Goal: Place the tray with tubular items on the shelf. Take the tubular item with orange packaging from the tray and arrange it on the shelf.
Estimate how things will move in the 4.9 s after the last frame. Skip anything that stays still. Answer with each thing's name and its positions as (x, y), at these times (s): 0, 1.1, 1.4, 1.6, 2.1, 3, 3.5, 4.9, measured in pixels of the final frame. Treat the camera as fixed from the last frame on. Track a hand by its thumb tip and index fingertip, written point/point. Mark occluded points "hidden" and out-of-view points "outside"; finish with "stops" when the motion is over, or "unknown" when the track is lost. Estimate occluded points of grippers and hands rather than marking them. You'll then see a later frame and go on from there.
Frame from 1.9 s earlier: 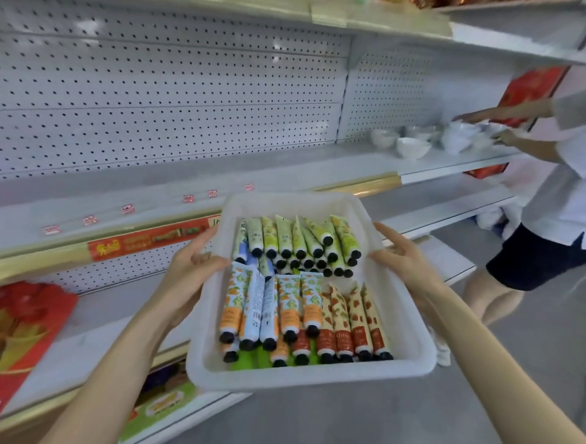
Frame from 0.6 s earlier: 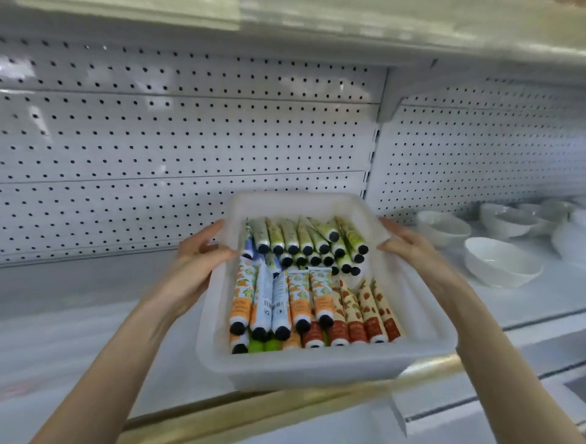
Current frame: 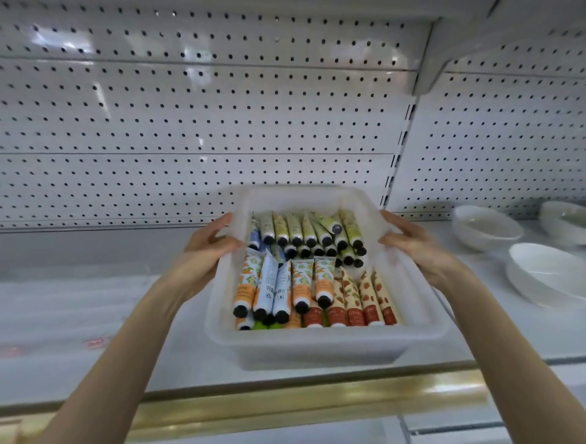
orange-patterned cream tube: (324, 281) (324, 281) (322, 281) (318, 276) (302, 226) (238, 217) (204, 222) outside
orange-patterned cream tube: (302, 285) (302, 285) (302, 285) (302, 285) (302, 285) (301, 277) (291, 274) (148, 350)
left hand: (244, 244)/(237, 214) (231, 236)/(235, 212) (231, 233)/(237, 211) (243, 228)/(250, 207) (294, 233)/(289, 210) (249, 227)/(252, 217) (216, 232)/(223, 221) outside
right hand: (377, 242)/(377, 216) (315, 266)/(335, 256) (311, 270)/(321, 241) (310, 265)/(314, 240) (306, 219)/(307, 202) (299, 258)/(309, 233) (286, 286)/(291, 249) (159, 334)/(166, 301)

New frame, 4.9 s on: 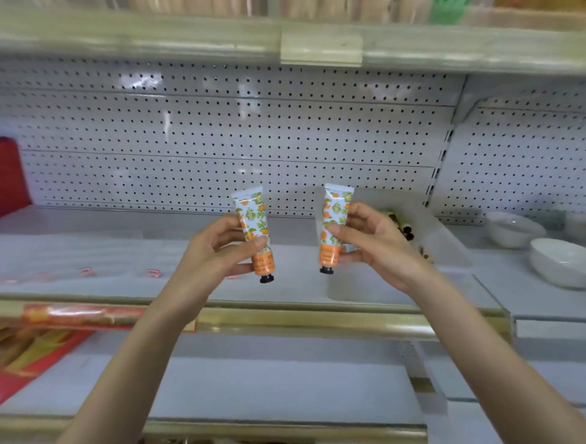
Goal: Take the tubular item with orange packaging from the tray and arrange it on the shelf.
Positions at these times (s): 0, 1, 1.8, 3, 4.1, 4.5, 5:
orange-patterned cream tube: (255, 233) (20, 207) (80, 197) (32, 206) (88, 221) (84, 220) (85, 225)
orange-patterned cream tube: (334, 228) (143, 199) (163, 193) (81, 203) (104, 221) (97, 219) (98, 222)
left hand: (271, 244)/(260, 223) (21, 210)/(29, 199) (79, 198)/(85, 191) (28, 207)/(36, 201) (84, 220)/(89, 212) (75, 222)/(79, 212) (37, 201)/(45, 183)
right hand: (328, 230)/(328, 217) (139, 199)/(146, 190) (158, 192)/(163, 187) (79, 203)/(81, 198) (97, 222)/(106, 214) (92, 223)/(97, 213) (106, 208)/(130, 194)

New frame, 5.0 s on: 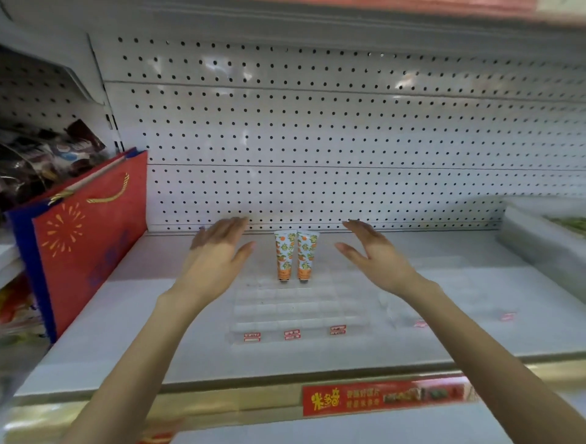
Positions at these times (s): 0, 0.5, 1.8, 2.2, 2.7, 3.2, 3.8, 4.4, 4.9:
left hand: (250, 239)/(242, 213) (333, 230)/(306, 191) outside/(536, 223) outside/(567, 210) outside/(581, 214) outside outside (585, 227)/outside outside
right hand: (338, 243)/(343, 220) (441, 256)/(453, 217) outside outside outside/(581, 246) outside outside outside/(583, 250) outside

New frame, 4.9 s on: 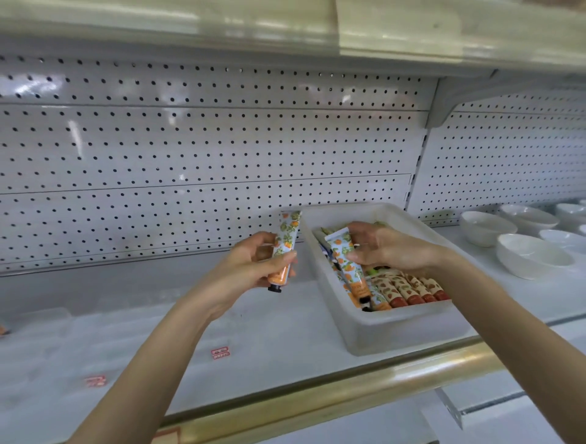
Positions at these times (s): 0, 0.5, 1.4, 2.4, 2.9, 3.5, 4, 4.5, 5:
orange-patterned cream tube: (284, 249) (229, 258) (144, 343) outside outside outside outside outside outside
orange-patterned cream tube: (348, 264) (319, 253) (236, 335) outside outside outside outside stops
left hand: (294, 252)/(292, 244) (241, 255)/(241, 247) (153, 336)/(161, 322) outside outside outside outside outside outside
right hand: (344, 259)/(330, 241) (318, 241)/(315, 226) (237, 315)/(232, 295) outside outside outside outside outside outside

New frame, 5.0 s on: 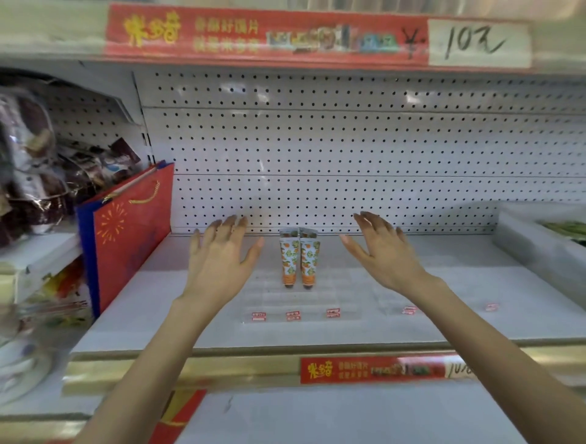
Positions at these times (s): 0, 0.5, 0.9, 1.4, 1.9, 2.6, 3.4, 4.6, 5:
orange-patterned cream tube: hidden hidden hidden hidden hidden outside outside (565, 217) (565, 234)
left hand: (260, 238)/(242, 216) (313, 264)/(292, 226) (418, 258)/(385, 218) (557, 296)/(481, 252) (538, 246)/(500, 219) (580, 236)/(535, 214) outside/(550, 218) (566, 221)/(561, 219) (568, 237)/(546, 210)
right hand: (344, 237)/(355, 212) (393, 276)/(409, 237) (497, 278)/(506, 238) outside outside outside/(578, 227) outside/(563, 233) (581, 253)/(564, 248) (583, 268)/(557, 253)

